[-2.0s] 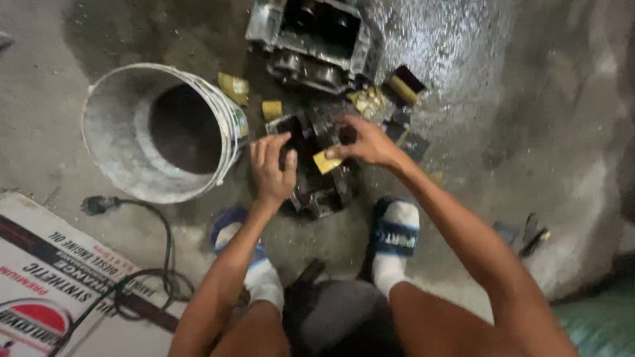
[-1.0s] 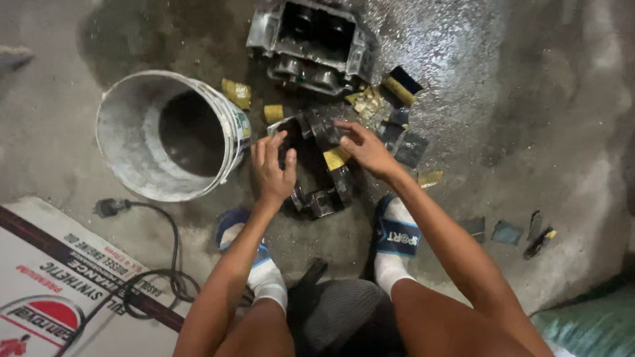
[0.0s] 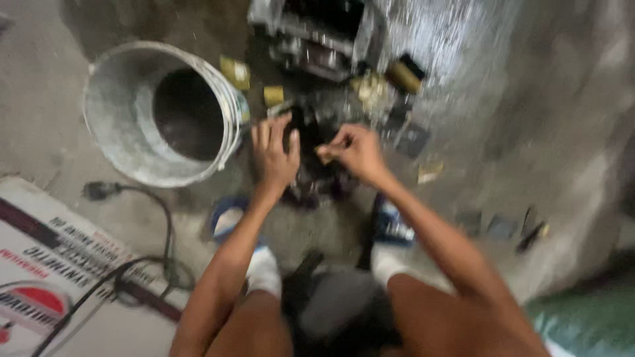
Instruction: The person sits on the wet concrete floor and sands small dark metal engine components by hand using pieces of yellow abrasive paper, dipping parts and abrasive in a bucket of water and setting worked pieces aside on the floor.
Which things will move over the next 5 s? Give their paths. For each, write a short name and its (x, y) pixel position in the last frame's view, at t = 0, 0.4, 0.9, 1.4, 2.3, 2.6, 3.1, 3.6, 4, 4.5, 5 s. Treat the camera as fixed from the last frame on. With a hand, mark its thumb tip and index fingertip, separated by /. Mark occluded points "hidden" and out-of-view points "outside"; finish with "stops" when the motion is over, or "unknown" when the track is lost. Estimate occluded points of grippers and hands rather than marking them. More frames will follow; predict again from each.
small folded piece of yellow sandpaper: (324, 153) (327, 144) (338, 164) (329, 150) (333, 168) (333, 161) (351, 169) (349, 189) (333, 165) (333, 150) (334, 152)
left hand: (292, 136)/(286, 119) (292, 130)/(287, 113) (290, 130)/(286, 114) (290, 130)/(284, 114) (283, 129)/(278, 115) (286, 131)/(281, 116) (302, 144)/(294, 121) (347, 196)/(346, 181) (329, 160)/(329, 153) (334, 155)/(331, 152) (335, 155)/(334, 148)
right hand: (326, 152)/(340, 152) (332, 144)/(348, 144) (330, 152)/(345, 154) (331, 149)/(350, 147) (327, 160)/(344, 161) (330, 148)/(346, 152) (349, 159)/(362, 160) (355, 192)/(348, 191) (368, 166)/(365, 163) (359, 165)/(359, 158) (364, 160)/(363, 156)

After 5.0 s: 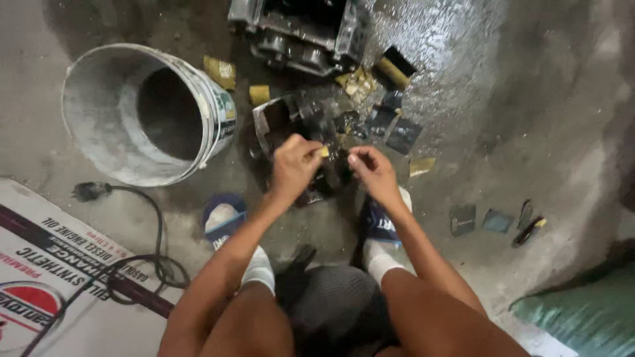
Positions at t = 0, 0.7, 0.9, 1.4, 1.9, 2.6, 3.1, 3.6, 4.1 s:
small folded piece of yellow sandpaper: (320, 152) (183, 128) (124, 118) (221, 113) (294, 110) (287, 108) (287, 113) hidden hidden
left hand: (322, 154)/(320, 148) (284, 186)/(289, 179) (121, 117)/(114, 118) (211, 129)/(206, 127) (292, 103)/(287, 97) (300, 150)/(296, 106) (306, 134)/(295, 98) (303, 128)/(286, 88) (306, 128)/(289, 87)
right hand: (352, 159)/(351, 154) (365, 162)/(364, 156) (373, 161)/(372, 155) (370, 162)/(368, 157) (351, 150)/(351, 144) (308, 167)/(319, 130) (310, 168)/(319, 131) (310, 166)/(316, 127) (308, 165)/(319, 126)

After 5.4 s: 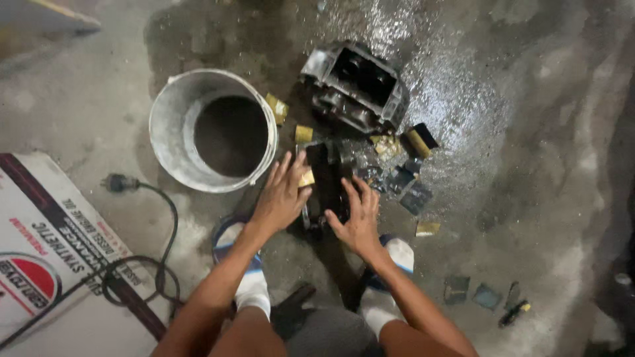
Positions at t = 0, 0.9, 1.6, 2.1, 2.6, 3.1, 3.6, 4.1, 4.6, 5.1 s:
small folded piece of yellow sandpaper: (306, 178) (307, 164) (310, 159) (308, 166) (269, 174) (310, 165) (345, 157) (341, 150) (335, 142) (340, 153)
left hand: (310, 188)/(307, 163) (319, 174)/(301, 145) (321, 180)/(305, 150) (312, 179)/(300, 151) (252, 192)/(265, 178) (232, 167)/(232, 164) (332, 170)/(344, 157) (346, 176)/(335, 141) (349, 172)/(334, 149) (349, 186)/(339, 148)
right hand: (328, 212)/(346, 179) (329, 213)/(345, 180) (330, 212)/(347, 180) (330, 214)/(345, 179) (342, 216)/(355, 189) (383, 204)/(382, 196) (378, 199)/(375, 191) (340, 198)/(355, 174) (318, 211)/(347, 176) (320, 214)/(346, 180)

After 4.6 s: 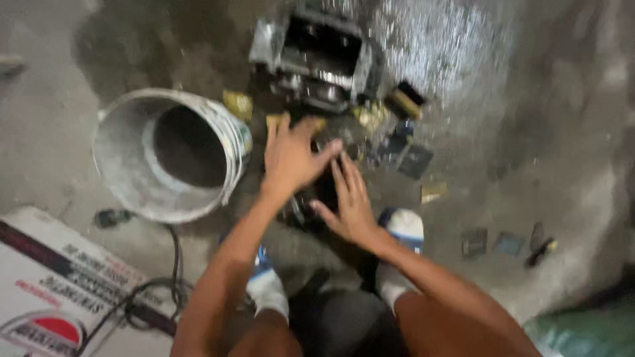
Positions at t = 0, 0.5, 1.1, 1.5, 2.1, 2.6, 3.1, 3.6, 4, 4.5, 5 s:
small folded piece of yellow sandpaper: (315, 123) (321, 135) (329, 137) (320, 131) (309, 121) (293, 119) hidden hidden hidden hidden (308, 136)
left hand: (337, 153)/(316, 131) (339, 170)/(319, 130) (327, 171)/(324, 142) (310, 151)/(304, 126) (306, 150)/(301, 123) (296, 147)/(288, 123) (296, 149)/(296, 125) (298, 149)/(297, 132) (301, 148)/(303, 133) (304, 155)/(294, 128) (302, 155)/(297, 128)
right hand: (314, 200)/(336, 158) (317, 203)/(335, 163) (335, 159)/(329, 140) (318, 140)/(319, 121) (307, 132)/(317, 116) (294, 131)/(306, 120) (292, 141)/(302, 128) (291, 151)/(304, 136) (290, 161)/(308, 138) (294, 158)/(309, 126) (298, 156)/(312, 142)

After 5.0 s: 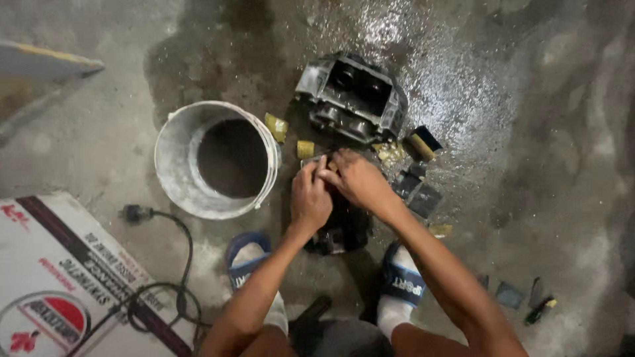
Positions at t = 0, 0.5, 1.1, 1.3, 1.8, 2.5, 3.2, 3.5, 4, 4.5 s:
small folded piece of yellow sandpaper: (333, 165) (349, 175) (341, 165) (340, 160) (342, 169) (338, 160) (333, 157) (356, 176) hidden hidden
left hand: (322, 183)/(322, 158) (333, 187)/(326, 157) (325, 191)/(325, 159) (324, 187)/(323, 160) (323, 191)/(323, 159) (323, 188)/(324, 159) (325, 182)/(328, 159) (332, 185)/(333, 164) (254, 188)/(255, 179) (244, 179)/(244, 176)
right hand: (322, 181)/(335, 171) (339, 201)/(356, 165) (332, 181)/(347, 172) (331, 183)/(348, 170) (332, 176)/(343, 166) (326, 173)/(341, 161) (325, 172)/(340, 164) (366, 187)/(361, 173) (341, 250)/(342, 221) (322, 253)/(320, 244)

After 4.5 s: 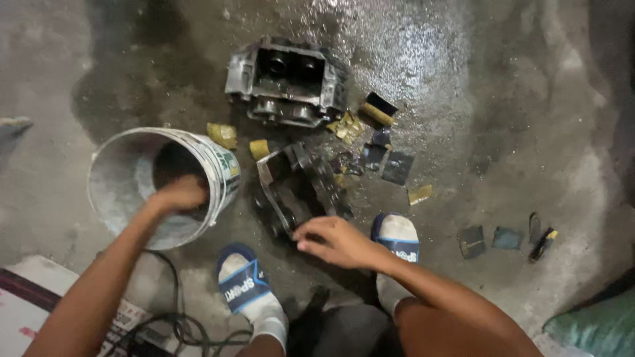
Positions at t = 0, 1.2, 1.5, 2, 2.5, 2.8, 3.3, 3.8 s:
small folded piece of yellow sandpaper: hidden hidden hidden (293, 158) (292, 148) (298, 150) (309, 153) (312, 153)
left hand: (214, 192)/(215, 189) (218, 197)/(222, 181) (222, 193)/(220, 173) (308, 184)/(293, 157) (303, 173)/(295, 154) (303, 170)/(295, 151) (325, 176)/(310, 148) (328, 178)/(318, 152)
right hand: (301, 247)/(298, 239) (328, 174)/(325, 169) (336, 165)/(330, 160) (320, 172)/(321, 157) (316, 182)/(318, 164) (319, 180)/(320, 164) (330, 171)/(331, 156) (349, 157)/(345, 143)

